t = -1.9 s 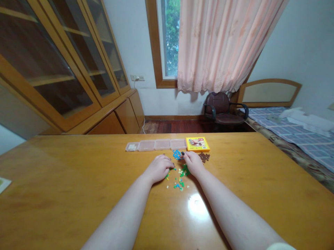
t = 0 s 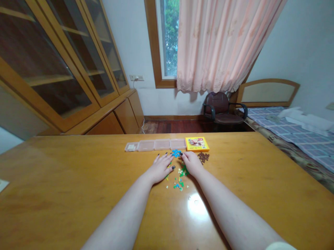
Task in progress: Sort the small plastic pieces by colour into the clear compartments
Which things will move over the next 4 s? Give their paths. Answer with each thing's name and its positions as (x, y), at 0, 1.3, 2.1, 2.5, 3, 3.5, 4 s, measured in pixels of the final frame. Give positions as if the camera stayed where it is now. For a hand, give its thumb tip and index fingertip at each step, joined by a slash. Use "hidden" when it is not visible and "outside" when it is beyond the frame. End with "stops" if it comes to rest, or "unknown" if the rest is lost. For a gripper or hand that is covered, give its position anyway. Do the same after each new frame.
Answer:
left hand: (173, 168)/(175, 157) (170, 167)/(177, 163) (170, 169)/(176, 170) (169, 167)/(175, 166) (166, 164)/(170, 164) (171, 173)/(176, 177) (171, 174)/(179, 176)
right hand: (181, 154)/(181, 160) (180, 158)/(179, 166) (180, 159)/(181, 169) (176, 164)/(177, 174) stops

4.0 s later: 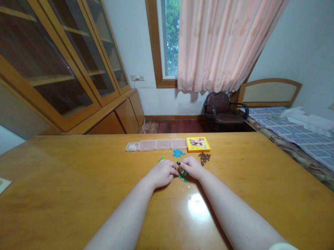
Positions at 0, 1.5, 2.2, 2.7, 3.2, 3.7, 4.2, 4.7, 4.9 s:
small green, yellow and white plastic pieces: (183, 176) (183, 176) (183, 176) (183, 176) (183, 176) (183, 176) (183, 176) (170, 167) (170, 167)
left hand: (172, 174)/(180, 176) (171, 172)/(178, 174) (167, 163)/(172, 161) (170, 165)/(175, 161) (173, 166)/(177, 160) (170, 163)/(174, 160) (171, 163)/(175, 160) (191, 192)/(194, 177) (197, 193)/(195, 172)
right hand: (178, 163)/(180, 173) (181, 158)/(180, 166) (178, 161)/(179, 168) (179, 159)/(179, 165) (185, 153)/(183, 159) (191, 151)/(190, 159) (182, 158)/(182, 167) (193, 149)/(188, 158) (193, 150)/(188, 159)

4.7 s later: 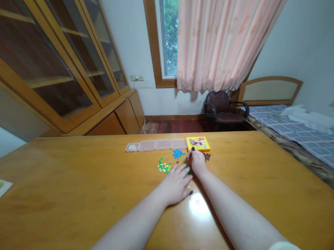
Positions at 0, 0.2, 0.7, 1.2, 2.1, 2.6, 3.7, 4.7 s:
small green, yellow and white plastic pieces: (169, 168) (169, 168) (167, 165) (165, 167) (160, 159) (159, 165) stops
left hand: (191, 192)/(194, 177) (197, 193)/(195, 172) (184, 178)/(182, 164) (194, 182)/(188, 163) (172, 165)/(165, 153) (138, 154)/(139, 151) (154, 154)/(151, 158) (155, 157)/(158, 156)
right hand: (192, 149)/(188, 157) (192, 149)/(188, 159) (191, 150)/(188, 159) (191, 150)/(188, 159) (190, 150)/(187, 159) (179, 161)/(183, 169) (171, 152)/(173, 160) (167, 160)/(163, 160)

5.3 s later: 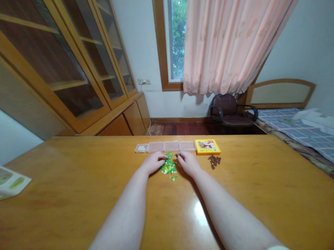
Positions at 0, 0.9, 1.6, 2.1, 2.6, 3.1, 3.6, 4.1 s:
left hand: (164, 161)/(169, 159) (162, 162)/(169, 159) (159, 158)/(164, 156) (158, 157)/(162, 156) (159, 158)/(162, 160) (161, 159)/(164, 162) (160, 159)/(164, 159) (161, 161)/(168, 159)

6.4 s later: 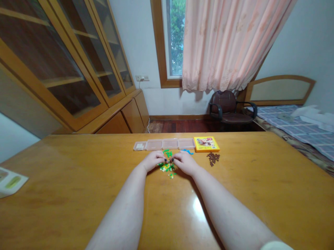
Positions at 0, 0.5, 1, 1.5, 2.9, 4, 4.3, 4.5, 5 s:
left hand: (165, 161)/(167, 164) (163, 160)/(169, 156) (163, 160)/(168, 158) (167, 162)/(170, 162) (164, 159)/(169, 155) stops

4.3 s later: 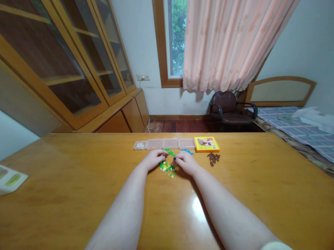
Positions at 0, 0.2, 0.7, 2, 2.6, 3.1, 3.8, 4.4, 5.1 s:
left hand: (165, 159)/(170, 155) (165, 159)/(170, 155) (165, 158)/(169, 156) (165, 158)/(169, 156) (161, 159)/(167, 160) (162, 160)/(169, 158) (163, 156)/(167, 154) (162, 158)/(168, 157) (162, 160)/(166, 163)
right hand: (176, 159)/(174, 166) (175, 161)/(172, 166) (176, 156)/(175, 162) (175, 154)/(175, 161) (178, 151)/(177, 156) (177, 153)/(178, 160) (173, 162)/(172, 168) (174, 157)/(177, 164) (176, 154)/(177, 162)

